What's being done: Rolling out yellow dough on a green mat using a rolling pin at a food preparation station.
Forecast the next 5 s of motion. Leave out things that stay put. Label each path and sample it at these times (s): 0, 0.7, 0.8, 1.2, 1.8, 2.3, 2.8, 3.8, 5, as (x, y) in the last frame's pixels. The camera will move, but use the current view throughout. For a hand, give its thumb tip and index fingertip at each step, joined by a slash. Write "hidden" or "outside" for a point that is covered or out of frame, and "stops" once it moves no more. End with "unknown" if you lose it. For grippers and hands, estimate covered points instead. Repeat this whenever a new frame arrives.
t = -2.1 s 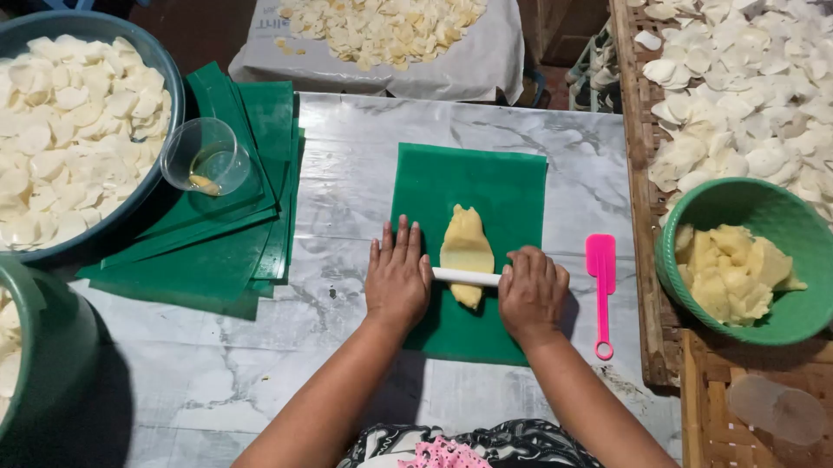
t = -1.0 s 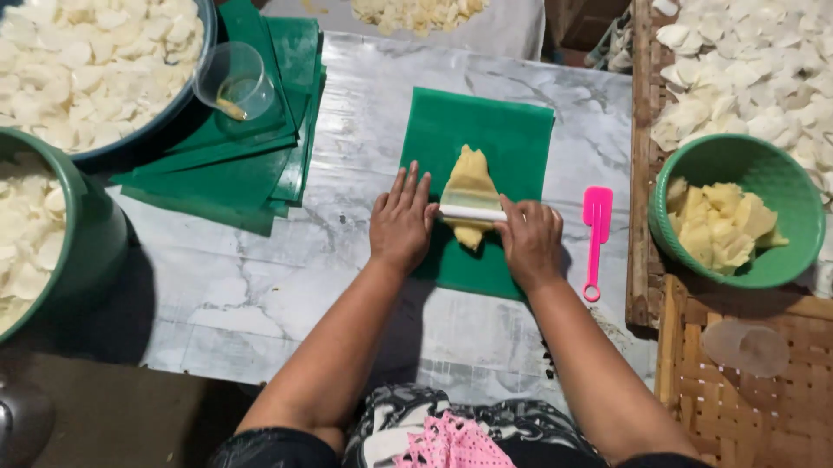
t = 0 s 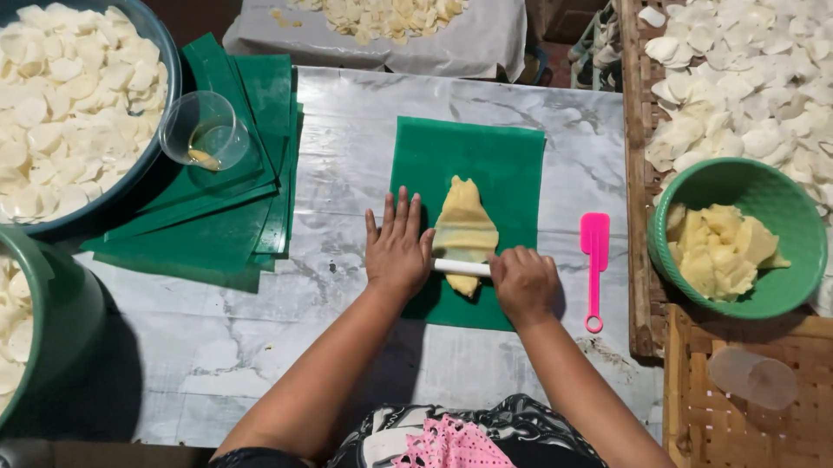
white rolling pin: (462, 268) (465, 241) (467, 252) (473, 217) (467, 221) (462, 225) (463, 240) (462, 241) (463, 217)
left hand: (434, 230)/(416, 197) (435, 204)/(416, 168) (431, 228)/(418, 192) (435, 195)/(428, 155) (434, 191)/(424, 154) (431, 205)/(418, 171) (428, 236)/(416, 202) (430, 210)/(420, 179) (431, 187)/(428, 147)
right hand: (486, 258)/(506, 271) (491, 221)/(518, 186) (475, 269)/(499, 228) (494, 227)/(512, 190) (498, 196)/(518, 171) (487, 221)/(512, 188) (488, 244)/(502, 207) (485, 261)/(481, 237) (483, 213)/(504, 177)

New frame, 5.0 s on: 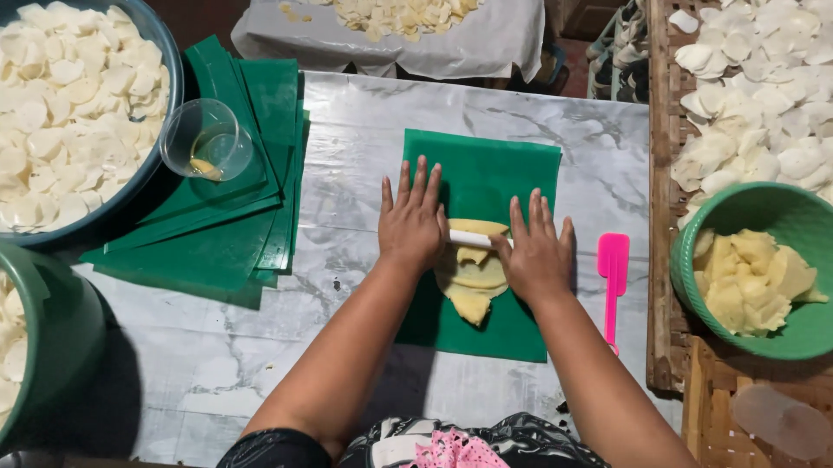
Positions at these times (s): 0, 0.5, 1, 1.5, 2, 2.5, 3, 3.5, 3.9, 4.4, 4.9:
white rolling pin: (472, 239) (466, 247) (464, 271) (464, 247) (467, 247) (467, 268) (471, 251) (465, 243) (468, 259) (477, 245) (475, 257)
piece of yellow dough: (472, 268) (468, 269) (463, 280) (464, 273) (471, 263) (471, 268) (474, 262) (466, 258) (469, 244) (481, 261) (478, 276)
left hand: (441, 208)/(439, 167) (436, 225)/(429, 190) (429, 262)/(420, 226) (426, 224)/(417, 187) (431, 228)/(415, 195) (431, 267)/(421, 231) (435, 208)/(419, 170) (423, 203)/(410, 164) (428, 252)/(416, 215) (446, 209)/(434, 177) (439, 210)/(423, 171)
right hand: (493, 235)/(516, 199) (489, 237)/(517, 206) (484, 281)/(503, 249) (487, 250)/(511, 218) (494, 249)/(526, 217) (498, 284)/(503, 255) (502, 228)/(530, 194) (495, 214)/(515, 181) (491, 265)/(515, 229) (508, 223)/(529, 190) (509, 221)/(538, 186)

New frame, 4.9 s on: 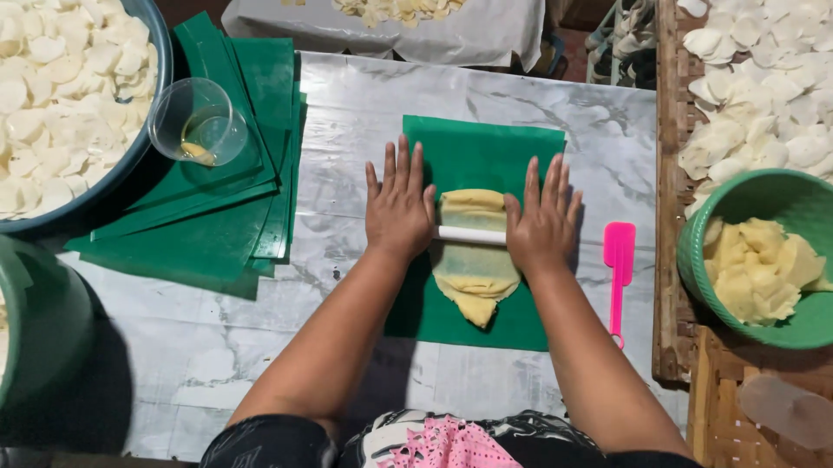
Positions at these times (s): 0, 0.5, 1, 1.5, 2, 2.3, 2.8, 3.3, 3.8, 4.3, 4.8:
white rolling pin: (471, 235) (473, 276) (468, 254) (477, 257) (468, 260) (469, 253) (465, 233) (463, 225) (465, 228) (474, 203) (473, 218)
piece of yellow dough: (475, 255) (472, 237) (471, 237) (474, 240) (466, 248) (473, 237) (465, 252) (467, 260) (464, 253) stops
left hand: (435, 187)/(419, 148) (426, 252)/(418, 215) (429, 193)/(411, 155) (432, 241)/(426, 204) (426, 250)/(415, 213) (435, 210)/(425, 170) (425, 183)/(416, 142) (427, 208)/(416, 172) (419, 193)/(407, 153) (432, 180)/(424, 138) (431, 212)/(420, 172)
right hand: (506, 198)/(535, 162) (497, 287)/(520, 247) (500, 206)/(516, 172) (510, 273)/(513, 250) (500, 263)/(516, 233) (499, 224)/(522, 190) (498, 191)/(519, 153) (485, 222)/(521, 183) (479, 245)/(500, 208) (491, 217)/(520, 176) (493, 240)/(521, 198)

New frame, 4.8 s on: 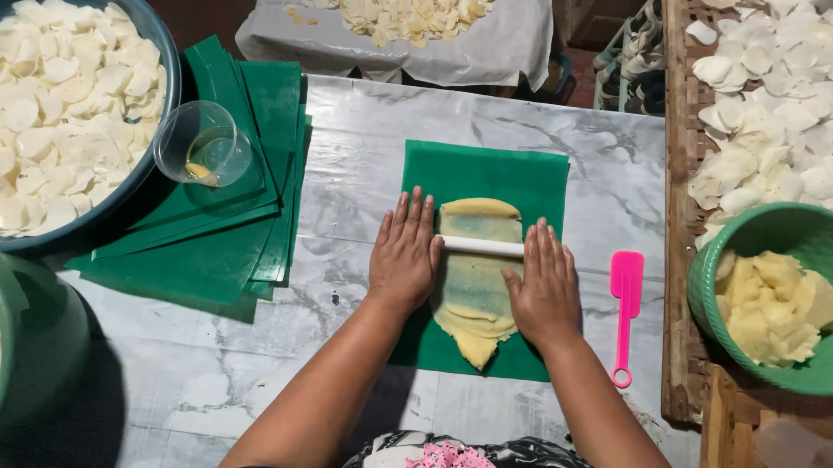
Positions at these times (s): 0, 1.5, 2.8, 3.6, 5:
white rolling pin: (482, 247) (475, 290) (478, 321) (470, 316) (478, 293)
left hand: (439, 239)/(430, 199) (435, 290)/(427, 250) (434, 316)/(428, 282) (433, 290)/(426, 249) (443, 257)/(432, 217)
right hand: (502, 270)/(531, 229) (508, 309)/(522, 274) (524, 336)/(517, 310) (501, 305)/(522, 265) (510, 277)/(530, 281)

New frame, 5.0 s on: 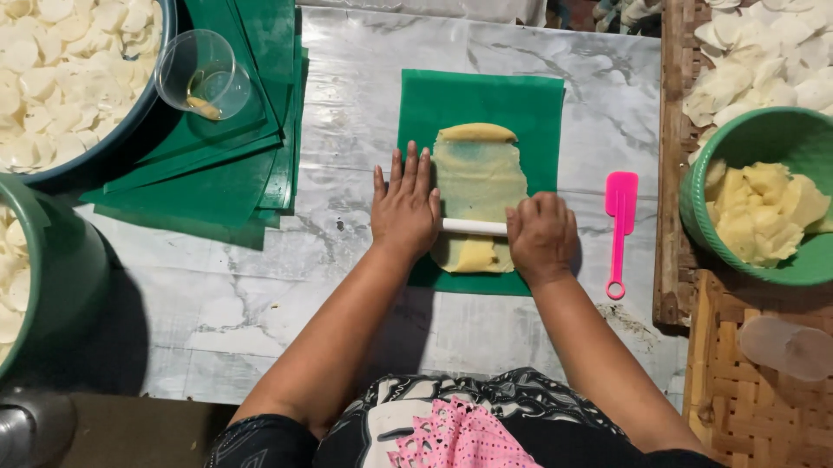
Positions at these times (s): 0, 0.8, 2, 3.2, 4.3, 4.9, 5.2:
white rolling pin: (474, 227) (468, 241) (475, 260) (469, 240) (467, 192) (474, 163) (475, 159)
piece of yellow dough: (478, 199) (473, 199) (477, 195) (473, 202) (473, 224) stops
left hand: (438, 192)/(426, 153) (432, 214)/(423, 172) (427, 242)/(420, 204) (428, 226)/(421, 178) (436, 160)/(419, 124) (447, 150)/(429, 112) (450, 128)/(434, 90)
right hand: (505, 211)/(525, 215) (501, 217)/(526, 179) (507, 268)/(519, 232) (506, 227)/(523, 186) (486, 170)/(506, 130) (494, 155)/(527, 116) (492, 149)/(523, 104)

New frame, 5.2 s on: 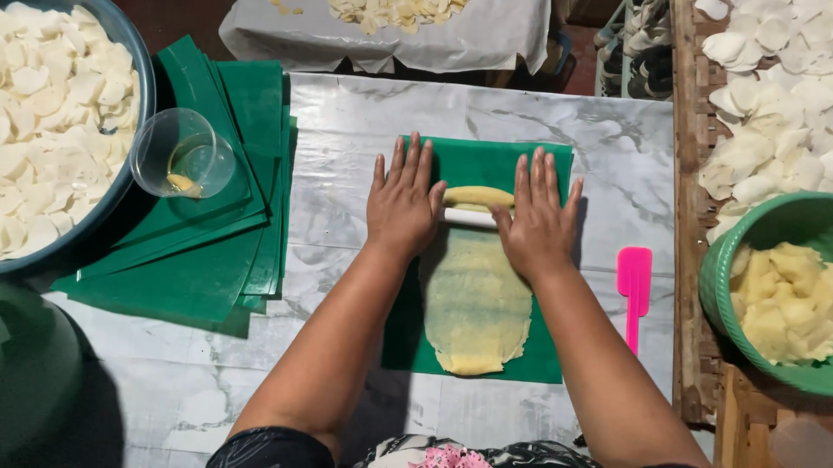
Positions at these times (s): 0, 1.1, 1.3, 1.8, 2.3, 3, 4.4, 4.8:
white rolling pin: (471, 217) (472, 204) (471, 197) (474, 245) (478, 195) (473, 200) (473, 210) (474, 176)
left hand: (445, 187)/(428, 147) (430, 186)/(418, 143) (429, 166)/(414, 124) (428, 249)/(428, 218) (432, 193)/(438, 185) (434, 196)/(427, 160) (430, 192)/(421, 155) (432, 121)/(417, 80)
right hand: (488, 208)/(519, 162) (505, 201)/(524, 173) (503, 159)/(534, 133) (509, 270)/(521, 232) (522, 212)/(514, 183) (504, 204)/(530, 166) (506, 221)/(526, 181) (506, 133)/(525, 97)

